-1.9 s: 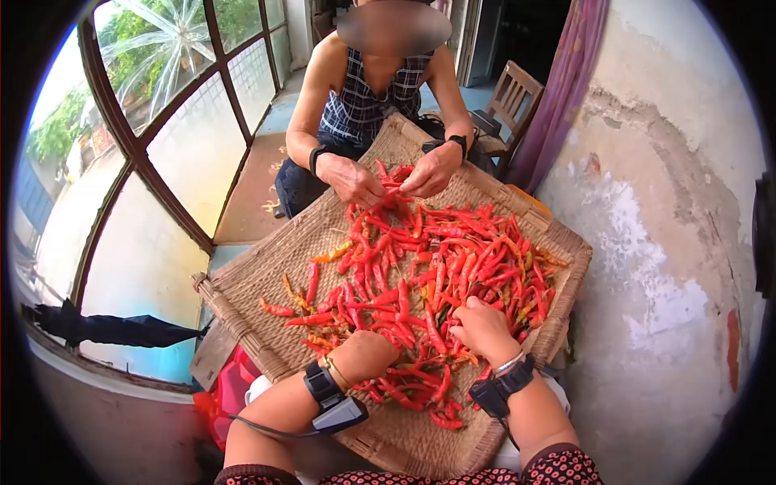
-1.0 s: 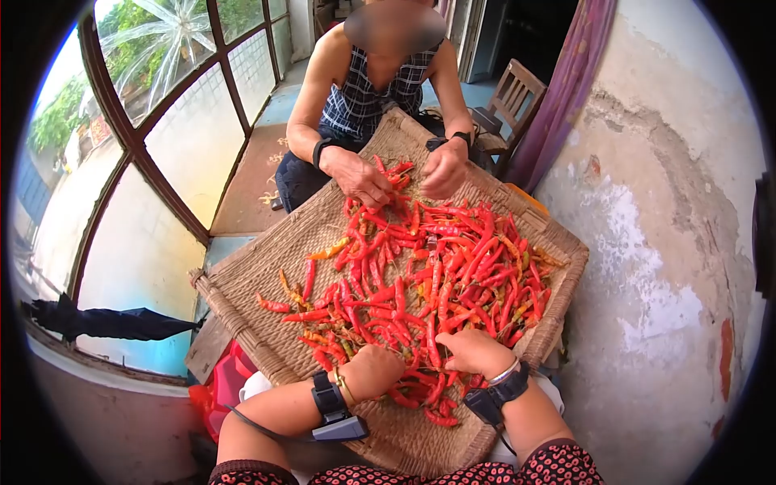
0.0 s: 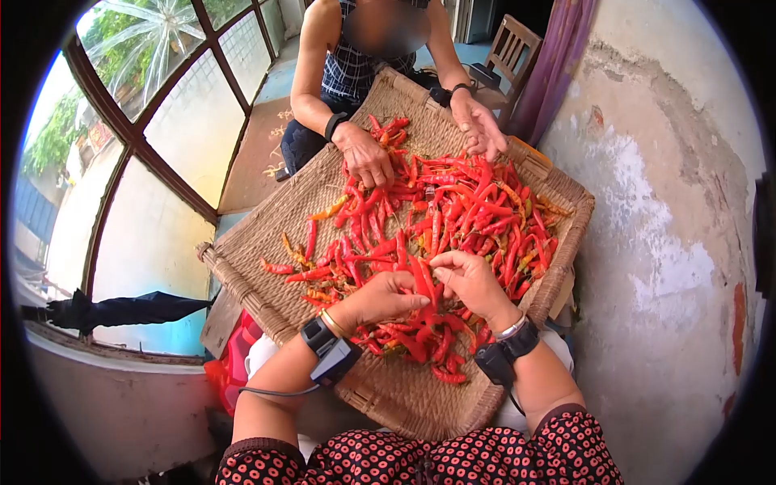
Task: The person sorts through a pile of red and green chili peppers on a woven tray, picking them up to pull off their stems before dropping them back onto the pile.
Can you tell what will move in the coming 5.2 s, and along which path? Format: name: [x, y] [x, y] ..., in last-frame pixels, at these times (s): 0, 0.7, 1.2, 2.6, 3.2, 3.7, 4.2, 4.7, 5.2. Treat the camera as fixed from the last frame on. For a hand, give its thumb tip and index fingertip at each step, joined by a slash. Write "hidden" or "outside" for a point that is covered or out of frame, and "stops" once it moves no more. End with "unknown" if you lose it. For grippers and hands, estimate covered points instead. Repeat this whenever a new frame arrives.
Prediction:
left hand: [427, 301]/[433, 299] [368, 215]/[356, 206] [387, 241]/[388, 257] [416, 267]/[417, 275] [388, 255]/[380, 242] [367, 228]/[372, 234] [427, 291]/[433, 286] [432, 301]/[431, 289] [363, 208]/[371, 215]
right hand: [435, 271]/[431, 266] [431, 275]/[429, 272] [422, 277]/[420, 272] [417, 288]/[423, 280] [418, 301]/[420, 294] [422, 285]/[423, 279] [434, 262]/[428, 247] [430, 276]/[419, 263] [420, 282]/[417, 279]

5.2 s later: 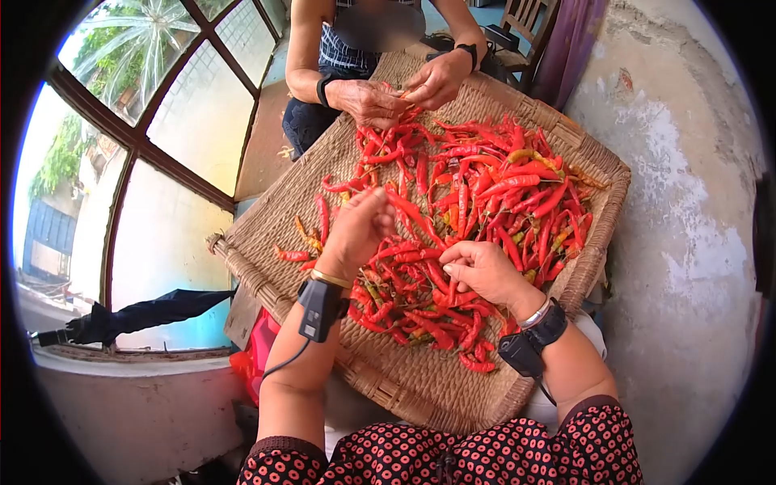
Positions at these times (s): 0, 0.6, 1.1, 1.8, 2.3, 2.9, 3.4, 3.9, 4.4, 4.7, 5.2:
red chili pepper: hidden hidden hidden hidden [432, 268] [403, 167] hidden hidden hidden hidden hidden
red chili pepper: hidden hidden hidden hidden hidden hidden hidden hidden [457, 245] [417, 178] hidden
left hand: [378, 189]/[388, 196] [392, 217]/[398, 208] [402, 134]/[397, 123] [405, 259]/[404, 249] [413, 276]/[408, 271] [394, 195]/[383, 162] [447, 278]/[455, 273] [428, 234]/[433, 224] [461, 276]/[469, 268] [403, 199]/[415, 196] [443, 283]/[452, 272]
right hand: [446, 269]/[443, 264] [447, 269]/[448, 259] [448, 266]/[448, 256] [450, 266]/[453, 255] [448, 278]/[444, 256] [459, 290]/[449, 281] [461, 244]/[457, 246] [516, 214]/[522, 182] [450, 258]/[447, 263] [465, 257]/[470, 245] [464, 292]/[466, 287]

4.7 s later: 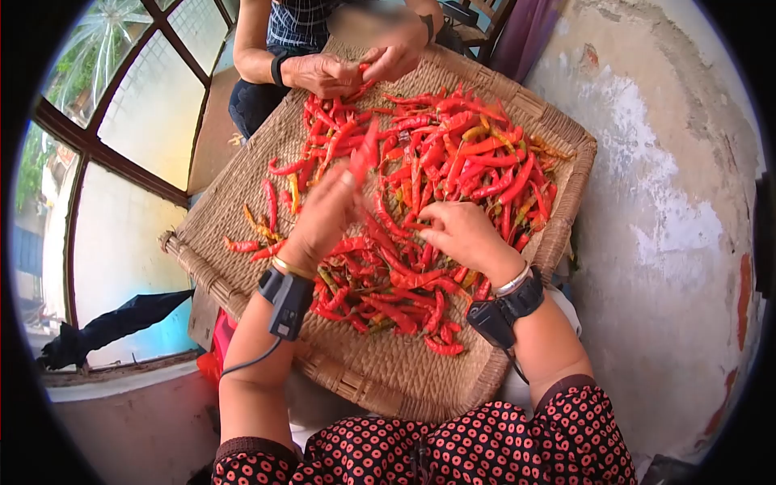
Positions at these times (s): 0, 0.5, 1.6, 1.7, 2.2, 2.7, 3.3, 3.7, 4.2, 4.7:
left hand: [350, 176]/[364, 173] [400, 264]/[409, 251] [388, 279]/[397, 263] [387, 276]/[393, 261] [376, 259]/[379, 254] [354, 208]/[347, 185] [346, 176]/[329, 153] [355, 247]/[353, 235] [361, 220]/[359, 212] [387, 297]/[382, 289]
right hand: [422, 235]/[427, 221] [423, 272]/[425, 266] [416, 284]/[406, 271] [413, 283]/[403, 266] [412, 273]/[417, 259] [416, 234]/[434, 240] [416, 231]/[416, 225] [426, 270]/[424, 255] [420, 277]/[418, 262] [424, 290]/[424, 281]

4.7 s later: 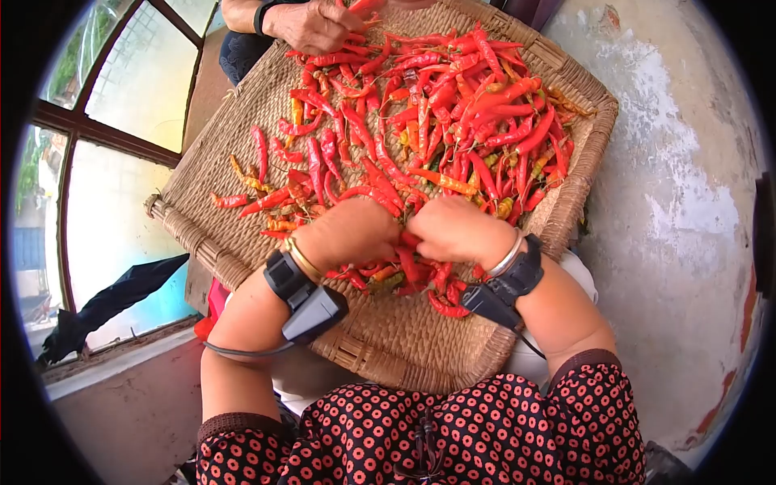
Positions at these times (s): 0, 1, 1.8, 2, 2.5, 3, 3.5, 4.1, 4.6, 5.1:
red chili pepper: [409, 262] [402, 230] [373, 126] hidden hidden hidden hidden hidden hidden hidden
left hand: [389, 254]/[383, 244] [373, 162]/[382, 163] [382, 152]/[377, 158] [412, 192]/[404, 174] [358, 139]/[350, 131] [355, 204]/[349, 191] [355, 197]/[357, 188] [347, 156]/[344, 148] [345, 227]/[342, 215] [362, 160]/[361, 167]
right hand: [430, 245]/[430, 236] [408, 229]/[408, 217] [419, 164]/[415, 177] [431, 153]/[419, 160] [412, 184]/[403, 181] [415, 263]/[402, 246] [416, 241]/[408, 223] [416, 219]/[415, 204] [410, 279]/[396, 266] [413, 264]/[406, 250]

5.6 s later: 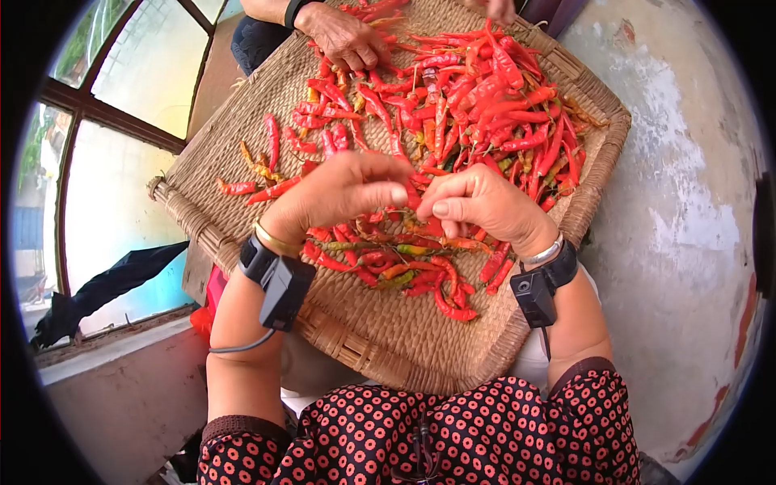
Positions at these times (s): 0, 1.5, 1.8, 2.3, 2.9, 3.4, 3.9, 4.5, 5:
left hand: [403, 194]/[410, 176] [374, 254]/[374, 241] [390, 215]/[401, 211] [366, 119]/[369, 120] [387, 225]/[391, 215] [369, 246]/[369, 239] [382, 274]/[378, 266] [335, 117]/[340, 108] [291, 185]/[280, 182]
right hand: [432, 209]/[422, 217] [429, 305]/[420, 289] [435, 249]/[413, 230] [409, 250]/[401, 230] [417, 228]/[406, 217] [417, 208]/[407, 194] [417, 208]/[411, 197] [417, 207]/[407, 197] [414, 215]/[412, 206]

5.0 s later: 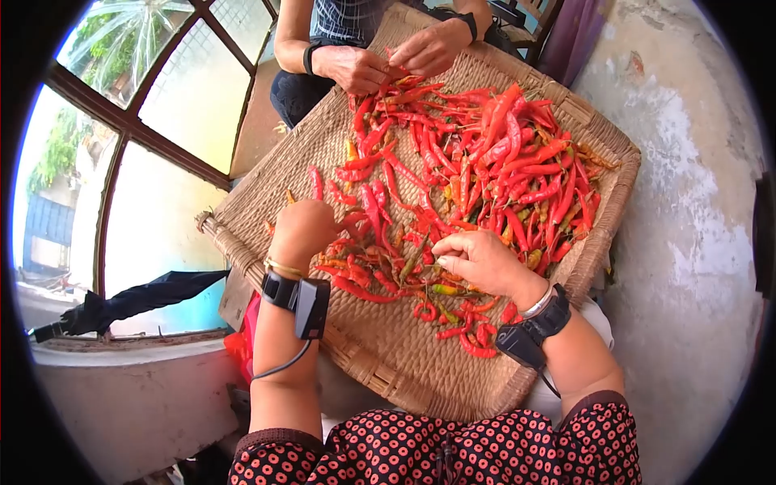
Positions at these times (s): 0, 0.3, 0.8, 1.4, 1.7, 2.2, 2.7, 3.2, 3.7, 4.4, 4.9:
left hand: [333, 232]/[323, 228] [310, 222]/[311, 214] [380, 213]/[364, 196] [381, 212]/[369, 181] [398, 217]/[406, 198] [379, 211]/[381, 194] [382, 222]/[380, 222] [412, 229]/[414, 217] [413, 213]/[412, 207] [410, 241]/[412, 231] [441, 245]/[441, 244]
right hand: [439, 262]/[438, 254] [438, 264]/[435, 257] [434, 267]/[432, 257] [434, 268]/[434, 259] [435, 267]/[432, 254] [434, 272]/[433, 262] [436, 271]/[437, 258] [443, 283]/[440, 256] [467, 223]/[467, 204] [462, 243]/[469, 243] [467, 209]/[460, 211]

